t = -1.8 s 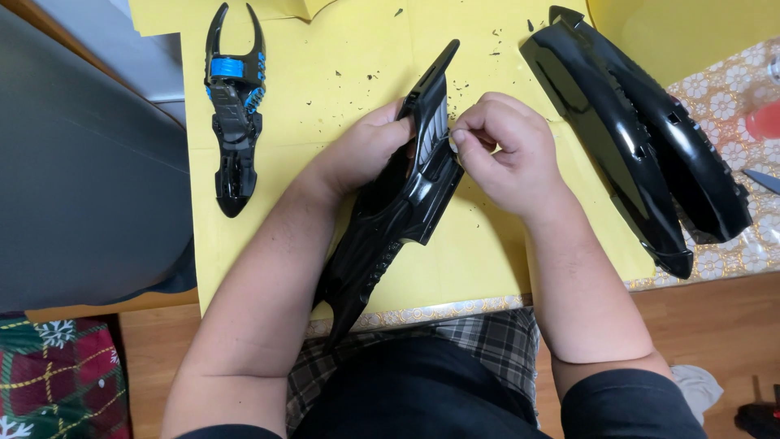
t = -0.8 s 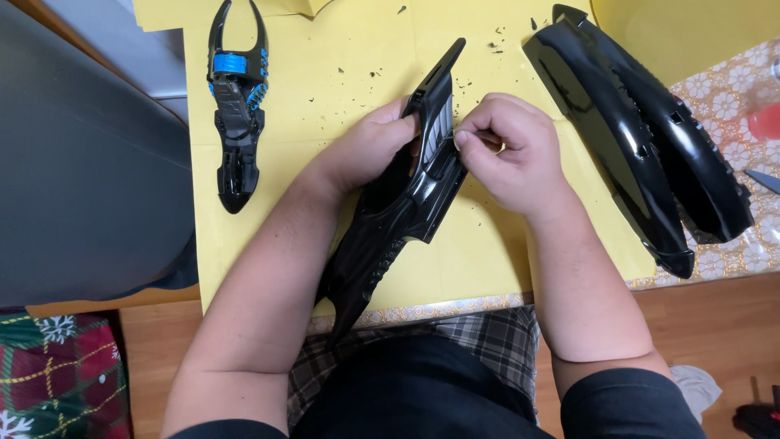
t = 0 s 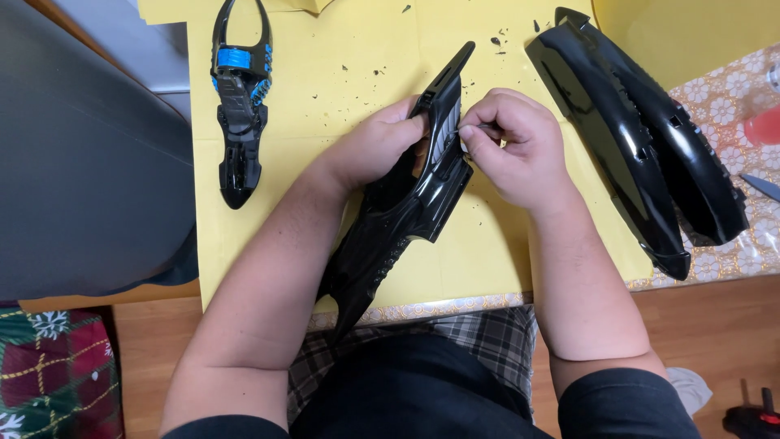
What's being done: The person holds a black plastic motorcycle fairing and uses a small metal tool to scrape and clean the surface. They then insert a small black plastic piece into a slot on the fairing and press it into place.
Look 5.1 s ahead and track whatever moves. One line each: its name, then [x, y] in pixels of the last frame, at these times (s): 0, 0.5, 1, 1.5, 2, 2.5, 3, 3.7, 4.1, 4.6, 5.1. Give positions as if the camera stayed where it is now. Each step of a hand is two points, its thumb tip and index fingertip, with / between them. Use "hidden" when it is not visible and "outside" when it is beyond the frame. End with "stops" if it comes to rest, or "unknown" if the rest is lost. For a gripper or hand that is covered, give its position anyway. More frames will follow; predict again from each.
black plastic fairing with silver ribbed panel: [403, 204] [403, 204] [402, 204] [397, 203] [395, 201] [391, 193] [396, 202] [398, 200] [399, 202] stops
small thin metal tool: [461, 132] [460, 131] [462, 133] [482, 129] [493, 102] [490, 99] [439, 150] [436, 151] [436, 158] [440, 144] [437, 148]
left hand: [436, 119]/[432, 143] [437, 119]/[433, 147] [436, 117]/[433, 144] [415, 105]/[417, 125] [410, 101]/[416, 121] [423, 99]/[428, 118] [430, 114]/[430, 133] [428, 113]/[425, 136] [426, 116]/[426, 136] [411, 99]/[417, 120] [414, 101]/[422, 119]
right hand: [464, 127]/[466, 133] [464, 128]/[466, 135] [467, 128]/[469, 136] [457, 129]/[456, 113] [501, 98]/[494, 105] [505, 102]/[490, 92] [444, 143]/[443, 149] [447, 141]/[445, 149] [444, 148]/[443, 154] [449, 136]/[443, 135] [436, 144]/[442, 144]

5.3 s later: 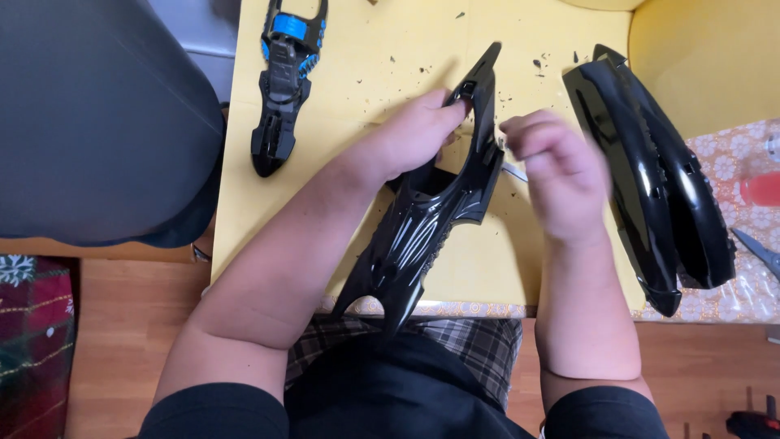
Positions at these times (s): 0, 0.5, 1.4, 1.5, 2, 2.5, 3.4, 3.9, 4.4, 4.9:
small thin metal tool: [490, 147] [523, 132] [487, 176] [491, 180] hidden hidden hidden [508, 151] [486, 165] [498, 156]
left hand: [463, 103]/[465, 122] [464, 107]/[467, 126] [457, 106]/[445, 121] [458, 105]/[446, 120] [466, 112]/[470, 127] [473, 119]/[482, 133] [472, 115]/[483, 130] [468, 123]/[474, 141] stops
right hand: [529, 152]/[521, 158] [530, 130]/[519, 123] [475, 159]/[481, 163] [470, 168]/[483, 171] [548, 122]/[548, 123] [468, 160]/[485, 152] [610, 100]/[557, 100] [509, 152]/[513, 145] [482, 161]/[488, 162] [496, 146]/[508, 150]

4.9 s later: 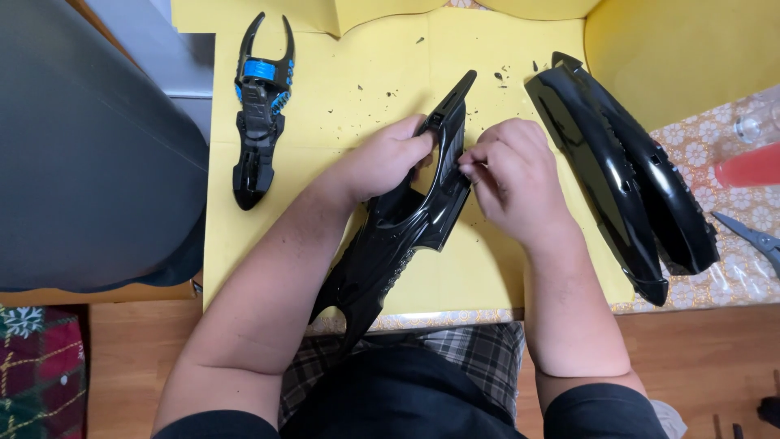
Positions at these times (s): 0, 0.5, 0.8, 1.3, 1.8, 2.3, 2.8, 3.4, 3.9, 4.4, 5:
small thin metal tool: [462, 167] [453, 171] [460, 160] [472, 143] [460, 155] [489, 130] [465, 163] [463, 158] [464, 158] [502, 136] [499, 158]
left hand: [429, 134]/[434, 155] [426, 127]/[429, 147] [426, 129]/[429, 148] [432, 129]/[435, 148] [429, 132]/[432, 153] [435, 134]/[441, 154] [439, 145]/[455, 157] [435, 140]/[452, 153] [432, 143]/[445, 159] [453, 148]/[473, 160] [452, 154]/[464, 167]
right hand: [459, 158]/[471, 161] [448, 165]/[457, 167] [444, 165]/[450, 168] [475, 137]/[480, 140] [457, 151]/[466, 153] [499, 128]/[497, 131] [465, 156]/[469, 156] [463, 153]/[472, 157] [465, 155]/[473, 157] [513, 133]/[502, 133] [514, 155]/[507, 143]

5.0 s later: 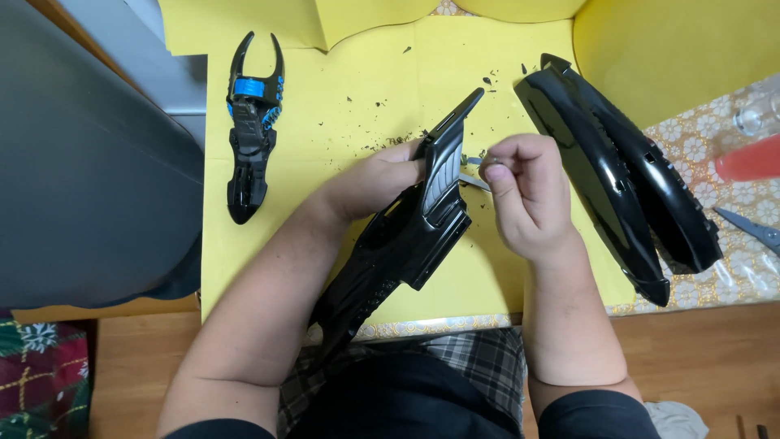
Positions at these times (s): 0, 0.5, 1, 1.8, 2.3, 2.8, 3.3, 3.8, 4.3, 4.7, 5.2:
black plastic fairing with silver ribbed panel: [400, 240] [403, 244] [402, 244] [403, 245] [411, 259] [418, 151] [397, 117] [337, 76] [362, 97] [366, 108] [374, 115]
small thin metal tool: [485, 165] [462, 174] [462, 179] [462, 163] [488, 126] hidden hidden hidden [436, 179] [430, 184] [428, 188]
left hand: [439, 162]/[452, 175] [447, 162]/[449, 182] [447, 167]/[449, 183] [449, 171]/[451, 188] [461, 188]/[464, 197] [397, 107]/[465, 122] [348, 128]/[396, 102] [318, 76]/[305, 34] [347, 100]/[322, 24] [348, 106]/[304, 31] [357, 110]/[315, 40]
right hand: [500, 161]/[492, 150] [468, 171]/[465, 170] [466, 173]/[462, 176] [474, 157]/[463, 157] [499, 122]/[494, 122] [613, 104]/[615, 99] [580, 119]/[580, 123] [497, 170]/[478, 170] [445, 177]/[447, 187] [438, 186]/[443, 196] [435, 187]/[440, 198]

